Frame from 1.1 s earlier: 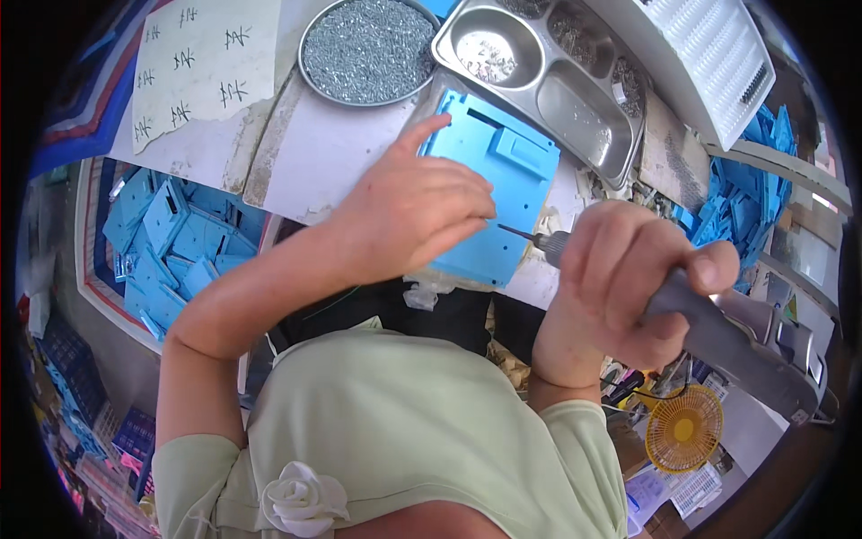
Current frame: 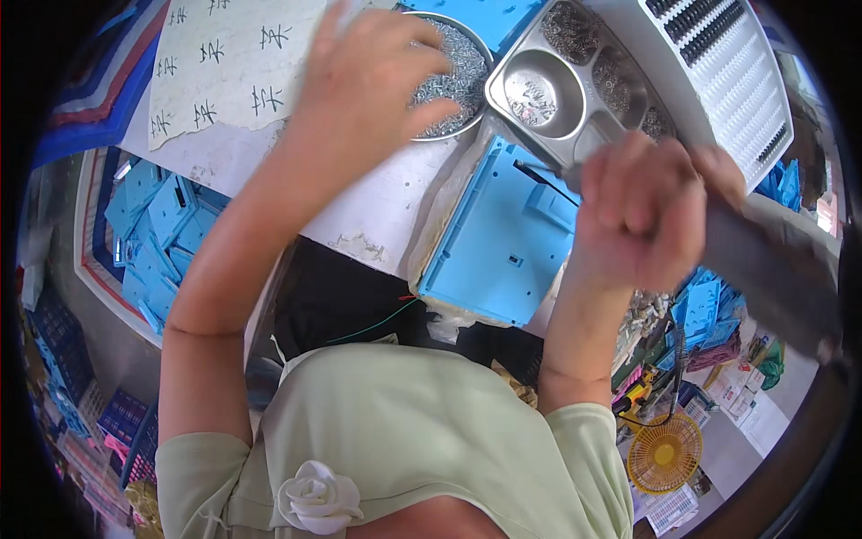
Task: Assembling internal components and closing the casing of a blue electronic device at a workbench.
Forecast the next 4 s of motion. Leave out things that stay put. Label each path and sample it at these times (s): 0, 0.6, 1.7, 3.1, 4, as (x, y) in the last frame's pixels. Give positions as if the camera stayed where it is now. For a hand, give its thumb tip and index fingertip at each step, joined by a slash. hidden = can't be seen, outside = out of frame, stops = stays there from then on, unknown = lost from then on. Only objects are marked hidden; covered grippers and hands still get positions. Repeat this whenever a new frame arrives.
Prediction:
dark grey electric screwdriver: (727, 249) (675, 157) (666, 327) (567, 407) (698, 340)
left hand: (449, 113)/(447, 98) (426, 83)/(419, 79) (453, 224)/(460, 216) (412, 272)/(438, 250) (490, 268)/(524, 250)
right hand: (686, 199)/(705, 136) (558, 100)/(586, 93) (615, 320)/(625, 201) (481, 406)/(512, 338) (656, 296)/(681, 273)

